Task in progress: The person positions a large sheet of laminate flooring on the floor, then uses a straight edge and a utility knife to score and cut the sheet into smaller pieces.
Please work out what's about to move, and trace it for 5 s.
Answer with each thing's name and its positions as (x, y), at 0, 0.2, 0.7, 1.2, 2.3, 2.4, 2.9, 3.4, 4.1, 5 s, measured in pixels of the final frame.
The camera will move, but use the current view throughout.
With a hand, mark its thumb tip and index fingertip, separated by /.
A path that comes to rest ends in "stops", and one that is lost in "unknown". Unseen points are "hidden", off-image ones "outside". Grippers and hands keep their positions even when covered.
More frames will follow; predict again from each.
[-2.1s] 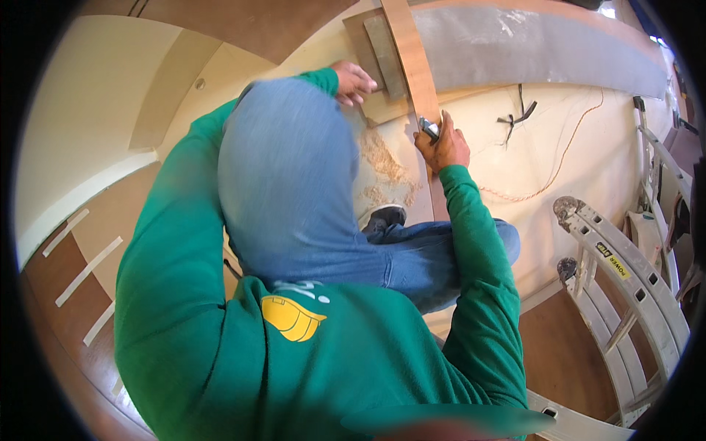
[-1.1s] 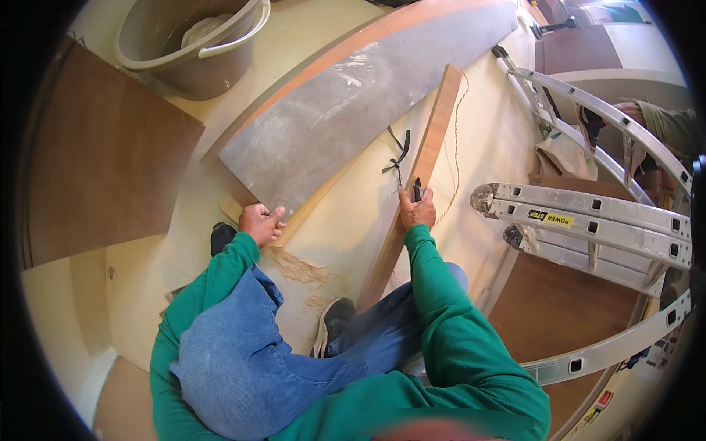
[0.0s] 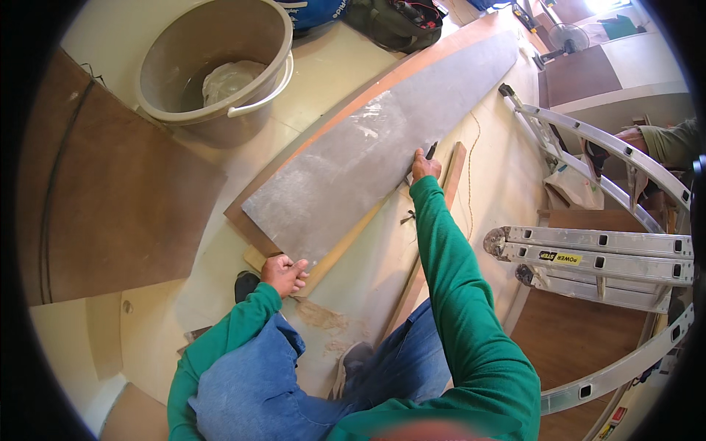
large grey laminate sheet: (381, 149) (375, 140) (370, 138) (375, 134) (363, 143) (360, 140) (369, 143) (367, 149) (365, 144) (361, 144)
long wooden straight edge: (424, 262) (424, 262) (424, 262) (424, 262) (424, 262) (418, 257) (426, 254) (432, 244) (352, 241) (324, 247)
black and yellow utility knife: (431, 151) (424, 142) (413, 144) (433, 121) (431, 147) (441, 176) (436, 236) (437, 246) (370, 255) (341, 264)
left hand: (304, 260)/(297, 270) (303, 259)/(296, 269) (293, 269)/(285, 278) (302, 267)/(295, 277) (311, 252)/(306, 265) (304, 254)/(300, 266) (309, 249)/(301, 258) (306, 258)/(300, 266) (287, 233)/(284, 236) (284, 237)/(281, 238)
right hand: (417, 148)/(418, 161) (414, 140)/(419, 156) (404, 145)/(410, 160) (421, 122)/(429, 135) (429, 144)/(432, 160) (424, 174)/(438, 183) (416, 236)/(439, 244) (414, 249)/(436, 246) (350, 265)/(369, 226) (329, 282)/(339, 234)

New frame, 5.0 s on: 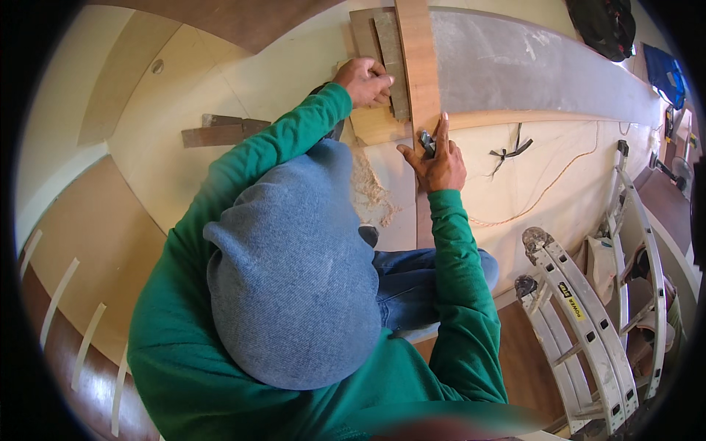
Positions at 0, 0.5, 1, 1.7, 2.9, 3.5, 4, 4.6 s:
long wooden straight edge: (426, 116) (428, 114) (394, 119) (386, 121) (391, 117) stops
black and yellow utility knife: (427, 143) (430, 145) (400, 159) (391, 161) (456, 118) (419, 37) (433, 45) (467, 59)
left hand: (392, 78)/(385, 78) (393, 74)/(385, 76) (378, 51)/(374, 60) (382, 60)/(373, 56) (390, 61)/(372, 59) (389, 62)/(370, 57) (380, 64)/(365, 56) (387, 64)/(366, 57)
right hand: (401, 150)/(446, 116) (406, 154)/(450, 119) (383, 170)/(420, 130) (381, 170)/(414, 132) (453, 128)/(458, 126) (410, 50)/(414, 58) (424, 51)/(427, 77) (462, 68)/(471, 82)

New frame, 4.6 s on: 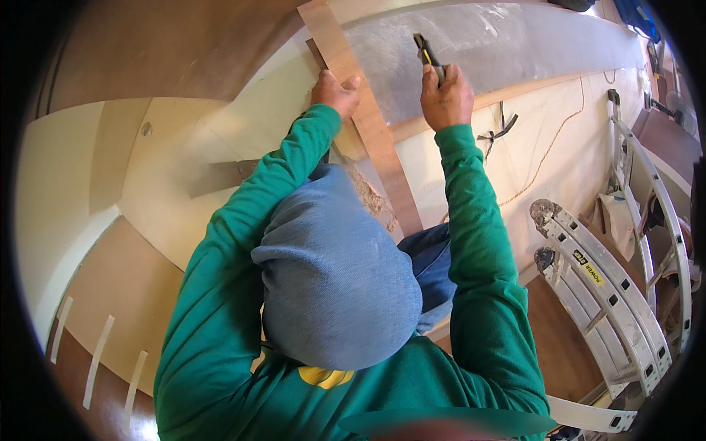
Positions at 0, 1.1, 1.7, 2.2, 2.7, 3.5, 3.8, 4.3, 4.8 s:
long wooden straight edge: (373, 127) (371, 129) (377, 143) (373, 131) (371, 128) (377, 142) (372, 136) stops
black and yellow utility knife: (428, 57) (356, 44) (368, 68) (422, 174) (353, 40) (360, 54) (380, 101) (377, 62) (353, 46)
right hand: (425, 67)/(437, 78) (361, 68)/(371, 62) (379, 87)/(387, 82) (429, 186)/(435, 179) (353, 64)/(370, 55) (365, 75)/(377, 73) (392, 126)/(399, 123) (382, 90)/(395, 84) (358, 79)/(371, 65)

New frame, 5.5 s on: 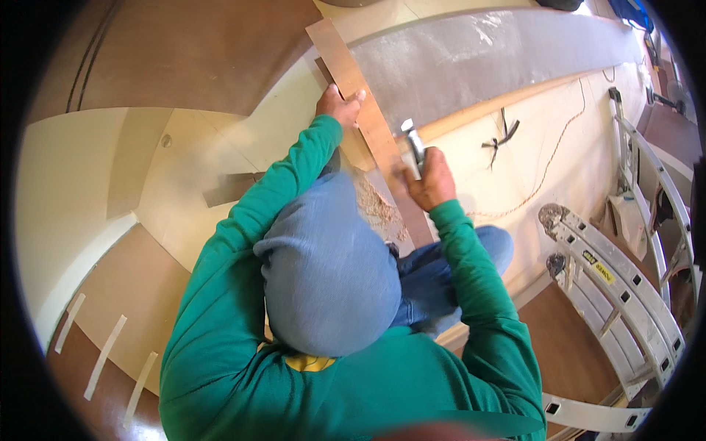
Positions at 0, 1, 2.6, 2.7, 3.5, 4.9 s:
large grey laminate sheet: (488, 55) (488, 55) (486, 60) (491, 60) (473, 67) (455, 67)
long wooden straight edge: (377, 135) (428, 117) (455, 118) (461, 119) (471, 124) (434, 106)
black and yellow utility knife: (414, 147) (440, 141) (465, 150) (470, 151) (476, 153) (440, 128)
narrow laminate offcut strip: hidden (372, 114) (366, 102) (368, 102) hidden (238, 181)
left hand: (366, 92)/(346, 89) (359, 66)/(343, 76) (374, 100)/(361, 105) (379, 101)/(364, 107) (321, 119)/(311, 123) (289, 129)/(286, 127)
right hand: (408, 171)/(425, 159) (426, 161)/(449, 138) (447, 167)/(465, 153) (451, 169)/(469, 155) (457, 163)/(484, 136) (433, 144)/(452, 104)

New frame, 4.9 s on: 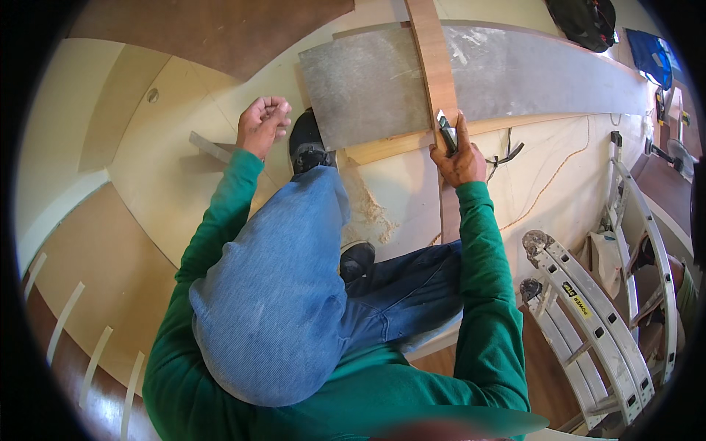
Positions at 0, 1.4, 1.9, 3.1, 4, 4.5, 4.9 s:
large grey laminate sheet: (477, 75) (474, 74) (487, 76) (493, 72) stops
narrow laminate offcut strip: (214, 148) (214, 148) (214, 148) (214, 148) (196, 149) (198, 149) (206, 148)
left hand: (286, 103)/(283, 102) (334, 101)/(310, 102) (326, 107)/(307, 113) (291, 103)/(288, 108) (232, 143)/(225, 144) stops

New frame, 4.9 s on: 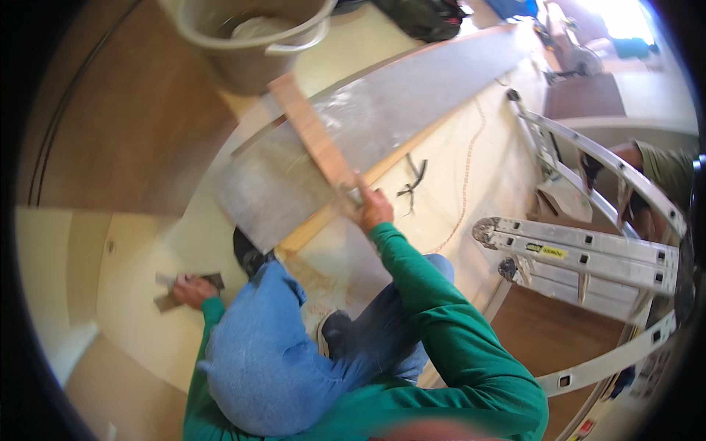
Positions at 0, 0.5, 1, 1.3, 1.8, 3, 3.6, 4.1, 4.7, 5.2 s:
large grey laminate sheet: (370, 119) (370, 119) (370, 119) (379, 105) (363, 118) (362, 121) (361, 118) (363, 123) (372, 130) (378, 127)
long wooden straight edge: (340, 176) (348, 179) (355, 183) (368, 189) (439, 204) (433, 196) stops
black and yellow utility knife: (353, 196) (345, 197) (345, 196) (353, 201) (424, 206) (394, 155) (400, 140) (405, 138) (408, 147) (409, 148)
left hand: (188, 275)/(182, 274) (179, 273)/(177, 276) (204, 190)/(199, 187) (218, 173)/(208, 174) (225, 178)/(206, 182) (216, 173)/(215, 170) (229, 165)/(222, 162) (246, 169)/(227, 164) (253, 177)/(234, 169) (258, 170)/(246, 159)
right hand: (342, 208)/(358, 170) (335, 209)/(355, 173) (337, 207)/(355, 173) (346, 208)/(365, 178) (414, 206)/(438, 200) (378, 158)/(384, 164) (384, 147)/(398, 154) (387, 144)/(400, 152) (393, 152)/(404, 159) (396, 149)/(400, 156)

